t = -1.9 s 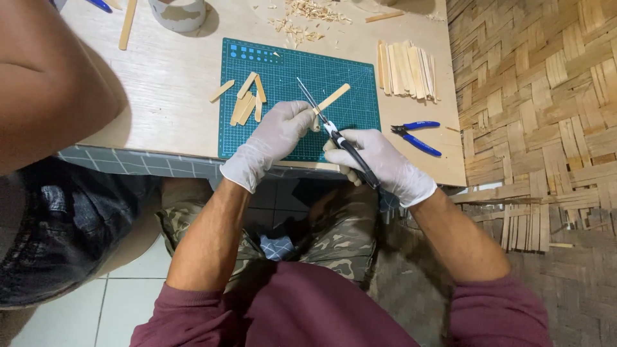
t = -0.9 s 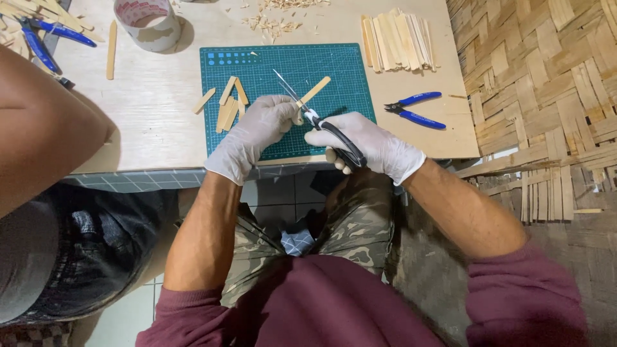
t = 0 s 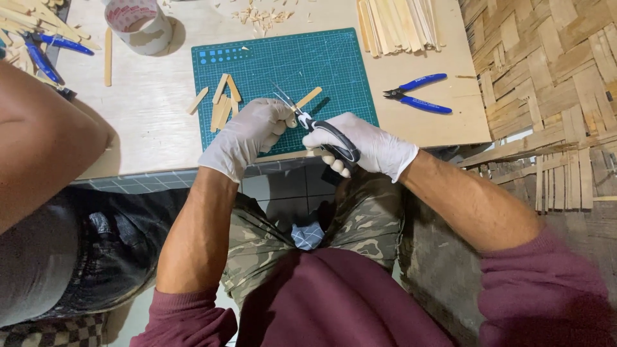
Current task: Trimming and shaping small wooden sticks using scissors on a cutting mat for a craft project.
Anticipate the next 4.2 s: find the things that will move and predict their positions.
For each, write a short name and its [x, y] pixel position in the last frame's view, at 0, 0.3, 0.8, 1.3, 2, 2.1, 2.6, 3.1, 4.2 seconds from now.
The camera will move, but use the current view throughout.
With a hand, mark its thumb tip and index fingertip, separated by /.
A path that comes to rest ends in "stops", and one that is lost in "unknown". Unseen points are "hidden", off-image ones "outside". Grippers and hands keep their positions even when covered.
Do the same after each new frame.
black and white scissors: [307, 121] [321, 114] [320, 108] [326, 100] [313, 55] [301, 81] stops
wooden craft stick: [307, 99] [308, 102] [307, 103] [253, 27] [253, 27] [253, 27] [253, 27] [253, 27] hidden
left hand: [285, 116]/[289, 121] [289, 120]/[286, 124] [287, 117]/[288, 123] [286, 108]/[288, 115] [268, 83]/[273, 88] [275, 87]/[274, 91] [268, 82]/[262, 82] [271, 85]/[264, 84] [293, 100]/[287, 97]
right hand: [306, 142]/[314, 150] [299, 136]/[307, 151] [304, 140]/[312, 147] [310, 137]/[322, 138] [342, 97]/[342, 82] [325, 71]/[331, 59] [260, 23]/[258, 25] [268, 15]/[260, 12] [299, 85]/[292, 75]

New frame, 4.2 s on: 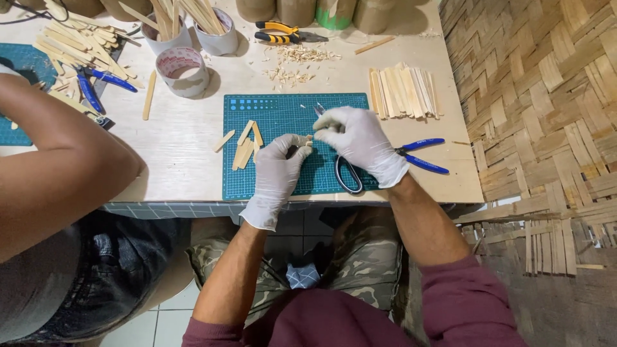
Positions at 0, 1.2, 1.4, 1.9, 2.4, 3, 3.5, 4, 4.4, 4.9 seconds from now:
wooden craft stick: hidden [308, 140] [305, 140] [304, 137] [292, 135] [299, 141] [300, 145] [291, 142] [292, 143] [292, 136]
left hand: [312, 149]/[307, 146] [306, 146]/[305, 142] [306, 146]/[304, 141] [306, 146]/[302, 142] [299, 143]/[293, 142] [304, 147]/[296, 132] [303, 145]/[299, 138] [291, 138]/[288, 135] [292, 139]/[288, 136] [299, 144]/[291, 136]
right hand: [319, 137]/[314, 128] [314, 137]/[308, 139] [312, 138]/[307, 138] [307, 142]/[303, 134] [301, 150]/[297, 140] [300, 156]/[301, 146] [301, 158]/[302, 146] [301, 161]/[303, 145] [298, 153]/[298, 143] [301, 147]/[300, 140]

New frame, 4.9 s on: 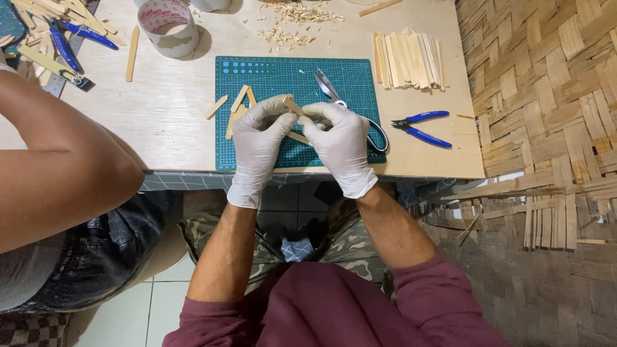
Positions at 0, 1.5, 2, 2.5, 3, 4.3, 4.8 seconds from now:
black and white scissors: [340, 104] [340, 104] [345, 109] [349, 99] [378, 111] [321, 197] [324, 201]
wooden craft stick: [293, 106] [317, 107] [312, 106] [291, 104] [292, 108] hidden hidden
left hand: [301, 114]/[292, 106] [318, 117]/[318, 106] [313, 111]/[320, 114] [291, 105]/[301, 116] [290, 112]/[306, 116] [298, 188]/[308, 195] [302, 194]/[315, 200]
right hand: [303, 118]/[302, 110] [320, 104]/[318, 106] [359, 141]/[367, 122] [368, 133]/[363, 110] [373, 164]/[363, 136] [317, 242]/[319, 180] [321, 240]/[321, 183]

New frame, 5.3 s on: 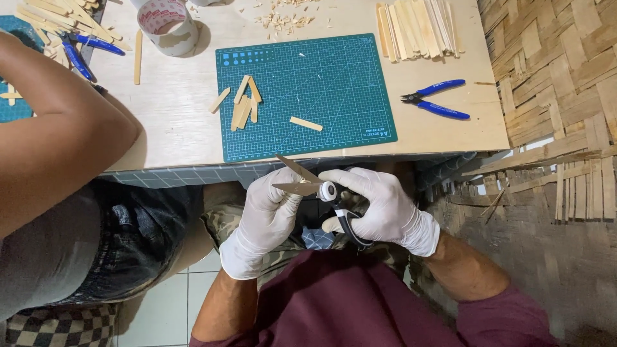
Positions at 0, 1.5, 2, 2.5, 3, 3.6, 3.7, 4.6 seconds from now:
black and white scissors: [328, 191] [334, 187] [332, 186] [345, 119] [345, 89] [341, 82] stops
wooden craft stick: hidden hidden hidden [311, 164] [266, 123] hidden hidden [228, 97]
left hand: [306, 185]/[315, 192] [322, 184]/[327, 192] [322, 184]/[329, 191] [305, 164]/[318, 175] [264, 123]/[275, 125] [241, 93]/[228, 73] [245, 87]/[231, 64] [309, 79]/[316, 74]
right hand: [320, 227]/[324, 174] [322, 224]/[329, 172] [325, 216]/[330, 174] [348, 150]/[356, 115] [360, 109]/[365, 88] [318, 120]/[321, 122] [316, 119]/[320, 120] [407, 47]/[406, 39]

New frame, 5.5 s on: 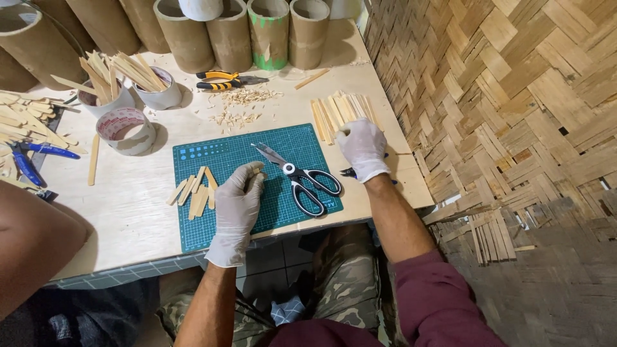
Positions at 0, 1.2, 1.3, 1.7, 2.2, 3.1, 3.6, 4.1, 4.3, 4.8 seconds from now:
wooden craft stick: hidden [247, 159] [253, 162] stops
left hand: [261, 174]/[263, 163] [260, 177]/[248, 169] [262, 178]/[250, 173] [259, 180]/[255, 174] [264, 180]/[256, 170] [263, 181]/[256, 164] [266, 180]/[257, 170] stops
right hand: [339, 134]/[339, 134] [266, 185]/[257, 184] [268, 185]/[259, 186] [261, 184]/[264, 181] [261, 182]/[269, 191] [261, 184]/[269, 193] [261, 186]/[267, 193] [259, 188]/[266, 191] [258, 186]/[263, 191] [260, 181]/[266, 191]

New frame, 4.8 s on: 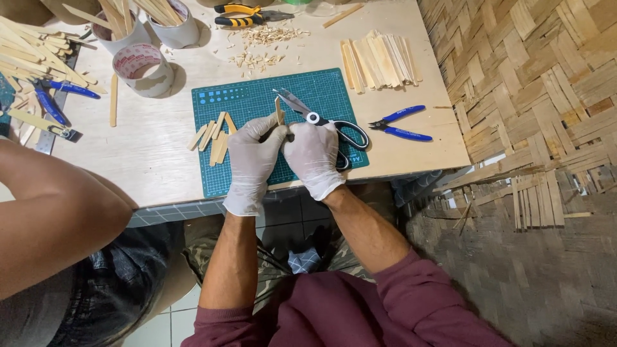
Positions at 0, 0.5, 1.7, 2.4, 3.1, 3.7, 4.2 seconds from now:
black and white scissors: [313, 118] [313, 118] [307, 132] [364, 99] [319, 189] [284, 173] [276, 172]
wooden craft stick: [279, 113] [278, 110] [270, 120] [267, 128] [277, 132] stops
left hand: [290, 127]/[282, 115] [284, 129]/[283, 125] [267, 141]/[277, 146] [260, 147]/[271, 156] [268, 151]/[276, 159] [267, 154]/[275, 165] [271, 153]/[273, 171]
right hand: [283, 130]/[289, 141] [287, 130]/[287, 123] [328, 153]/[333, 134] [398, 117]/[360, 101] [340, 217]/[337, 181] [309, 197]/[308, 166] [296, 192]/[296, 166]

